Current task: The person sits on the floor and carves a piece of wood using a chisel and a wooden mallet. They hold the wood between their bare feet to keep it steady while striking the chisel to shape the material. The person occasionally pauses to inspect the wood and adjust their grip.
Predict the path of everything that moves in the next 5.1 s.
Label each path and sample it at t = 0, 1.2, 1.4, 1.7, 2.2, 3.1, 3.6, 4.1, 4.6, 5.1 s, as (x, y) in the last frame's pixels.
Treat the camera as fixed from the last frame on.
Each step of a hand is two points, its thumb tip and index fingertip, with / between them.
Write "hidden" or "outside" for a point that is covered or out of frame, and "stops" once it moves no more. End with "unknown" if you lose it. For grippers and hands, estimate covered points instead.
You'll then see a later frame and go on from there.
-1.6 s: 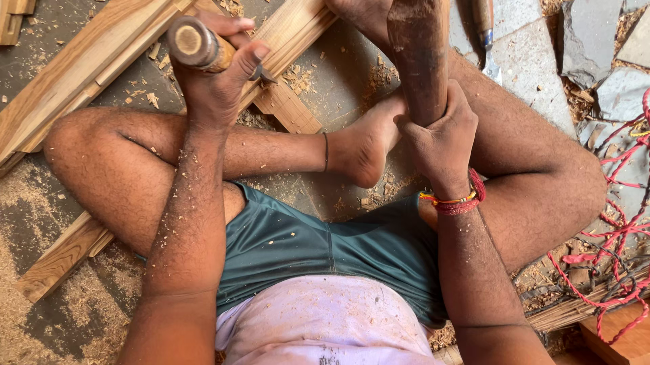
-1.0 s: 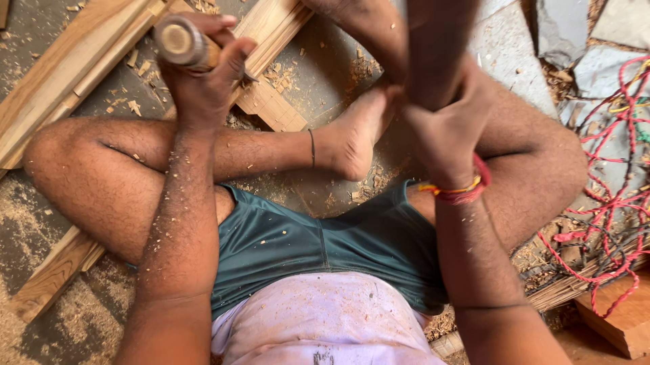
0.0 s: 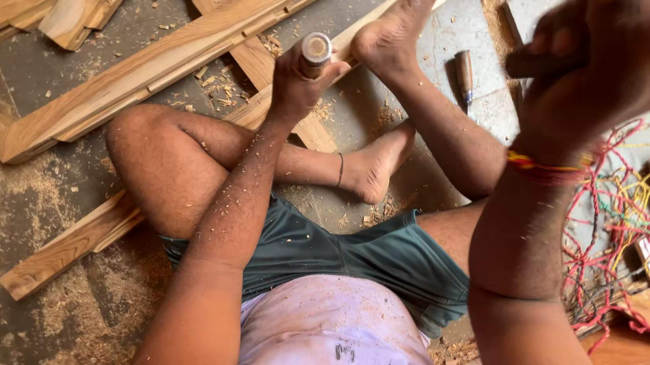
wood-handled chisel with metal-ringed cap: (313, 59) (282, 66) (290, 68) (296, 62) (304, 63) (294, 59) (296, 59) (288, 55) (305, 57) (295, 59)
wooden club mallet: (579, 51) (464, 79) (467, 81) (481, 77) (555, 82) (552, 98) (544, 116) (450, 47) (535, 89) (505, 36)
left hand: (349, 67)/(330, 49) (323, 68)/(308, 59) (332, 72)/(317, 62) (336, 71)/(318, 58) (338, 76)/(320, 67) (336, 74)/(321, 54) (332, 66)/(317, 54) (324, 70)/(311, 59) (336, 69)/(322, 57) (331, 65)/(319, 59)
right hand: (555, 26)/(539, 47) (428, 139)/(446, 126) (430, 137)/(447, 123) (437, 133)/(454, 117) (432, 86)/(453, 67) (461, 120)/(484, 113) (490, 110)/(564, 55) (422, 84)/(440, 70) (471, 87)/(509, 59) (428, 97)/(452, 83)

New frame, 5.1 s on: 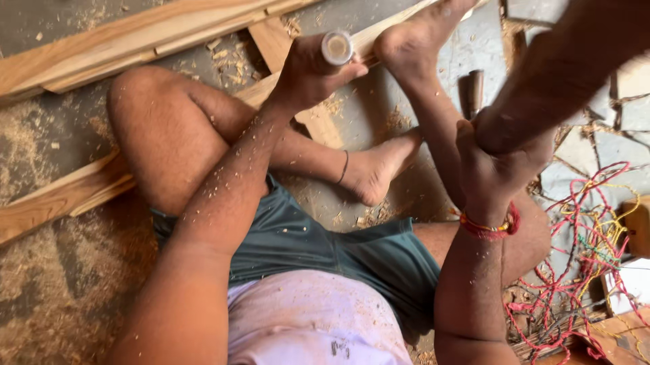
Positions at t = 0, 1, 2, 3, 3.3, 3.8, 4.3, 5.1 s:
wood-handled chisel with metal-ringed cap: (333, 54) (331, 60) (305, 50) (424, 93) (453, 98) (405, 107) (266, 19) (259, 5)
wooden club mallet: (559, 76) (389, 71) (401, 140) (403, 140) (404, 152) (383, 123) (370, 98) (382, 121)
long grooved plank with slotted ends: (258, 92) (258, 92) (258, 92) (313, 69) (300, 64) (294, 99) outside outside
left hand: (367, 68)/(356, 59) (363, 72)/(350, 38) (337, 37)/(331, 26) (293, 92)/(308, 50) (283, 90)/(273, 54) (314, 76)/(284, 54) (306, 19)/(300, 7) outside
right hand: (465, 118)/(496, 109) (424, 113)/(450, 87) (414, 178)/(432, 161) (417, 148)/(428, 133) (434, 151)/(445, 136) (411, 140)/(390, 142) (347, 106)/(358, 88) (377, 148)/(399, 109)

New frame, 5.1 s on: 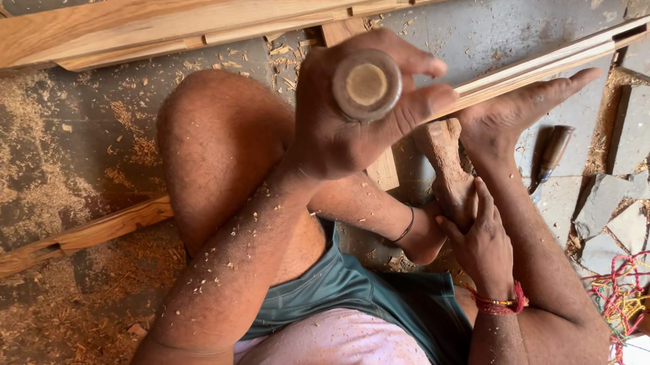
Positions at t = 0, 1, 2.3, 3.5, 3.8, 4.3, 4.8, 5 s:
wood-handled chisel with metal-ringed cap: (367, 87) (418, 78) hidden (394, 89) (386, 84) (385, 83) (400, 82) (408, 104)
wooden club mallet: (454, 185) (464, 193) (485, 127) (554, 127) (531, 118) (552, 130) (541, 88) (573, 76)
left hand: (442, 105)/(432, 88) (480, 104)/(460, 85) (468, 141)/(462, 131) (465, 130)/(456, 116) (457, 106)/(441, 96) (453, 99)/(437, 92) (469, 112)/(453, 95) (464, 129)/(454, 109)
right hand: (439, 220)/(482, 180) (448, 227)/(492, 190) (554, 162)/(581, 103) (519, 188)/(627, 150) (493, 194)/(587, 143) (504, 194)/(604, 149) (519, 165)/(622, 73) (602, 168)/outside

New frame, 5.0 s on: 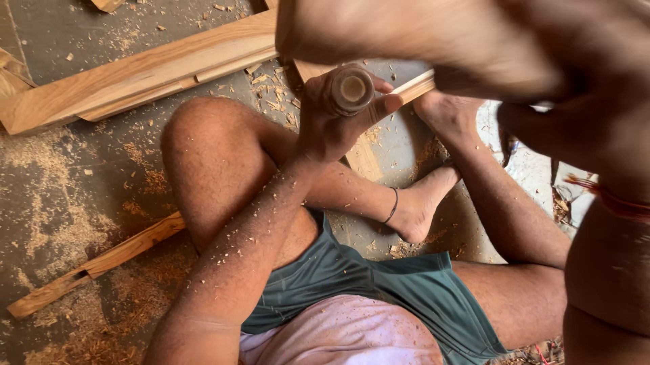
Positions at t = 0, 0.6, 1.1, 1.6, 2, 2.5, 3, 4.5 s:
wood-handled chisel with metal-ringed cap: (349, 93) (322, 83) (294, 74) (341, 107) (343, 98) (336, 90) (329, 82) (338, 93)
wooden club mallet: (447, 41) (403, 90) (463, 160) (530, 69) (577, 65) (410, 108) (493, 118) (435, 164)
long grooved plank with slotted ends: (408, 91) (408, 91) (408, 91) (408, 91) (408, 91) (408, 91) (408, 91) (364, 94)
left hand: (396, 103)/(387, 91) (392, 108)/(388, 82) (346, 60)/(338, 48) (383, 100)/(376, 95) (390, 107)/(379, 96) (384, 86)/(370, 79) (378, 82)/(365, 87) (371, 90)/(367, 73)
right hand: (489, 102)/(519, 4) (486, 123)/(468, 66) (481, 191)/(485, 154) (494, 141)/(523, 101) (518, 120)/(524, 76) (456, 147)/(463, 71) (483, 174)/(534, 125) (338, 143)/(327, 132)

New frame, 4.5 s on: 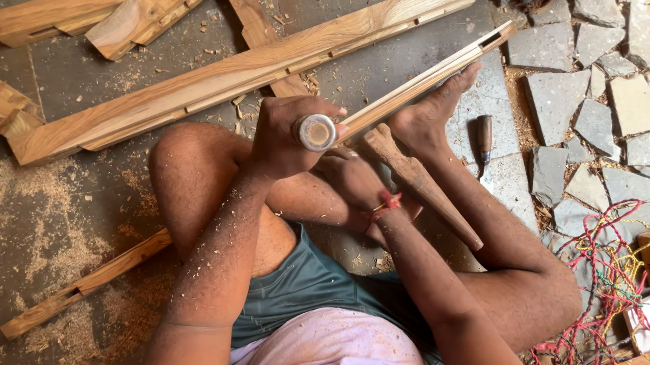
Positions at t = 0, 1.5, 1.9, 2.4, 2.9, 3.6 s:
wood-handled chisel with metal-ringed cap: (315, 133) (305, 114) (298, 80) (351, 115) (367, 112) (362, 86)
long grooved plank with slotted ends: (347, 130) (313, 149) (147, 280) stops
left hand: (345, 128)/(338, 114) (337, 101)/(329, 91) (333, 99)/(324, 59) (386, 147)/(383, 127) (396, 136)/(387, 127) (387, 118)/(376, 98)
right hand: (329, 175)/(317, 165) (363, 121)/(366, 119) (384, 143)/(386, 137) (420, 123)/(420, 112) (480, 160)/(481, 144) (350, 101)/(368, 84)

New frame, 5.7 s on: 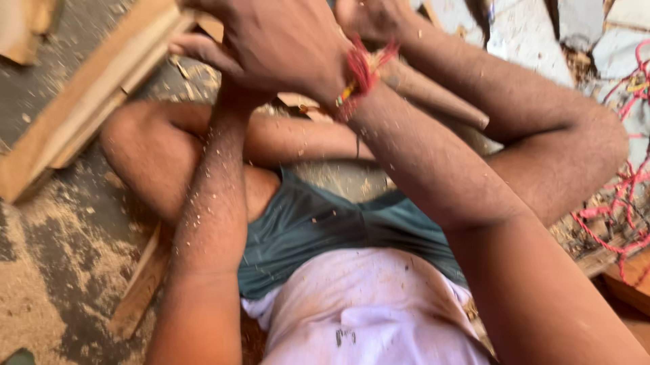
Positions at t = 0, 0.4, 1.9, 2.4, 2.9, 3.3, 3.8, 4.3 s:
wood-handled chisel with metal-ringed cap: hidden hidden hidden hidden (212, 68) (239, 84) hidden hidden
left hand: (291, 51)/(261, 10) (286, 49)/(271, 17) (274, 77)/(278, 51) (266, 55)/(257, 30) (260, 59)/(248, 42) (271, 79)/(257, 59) (265, 83)/(250, 59) (276, 79)/(260, 52)
right hand: (172, 45)/(193, 8) (175, 64)/(215, 33) (194, 77)/(174, 23) (156, 62)/(141, 10) (271, 3)/outside (215, 85)/(185, 26) (169, 172)/(113, 80) (195, 82)/(172, 14)

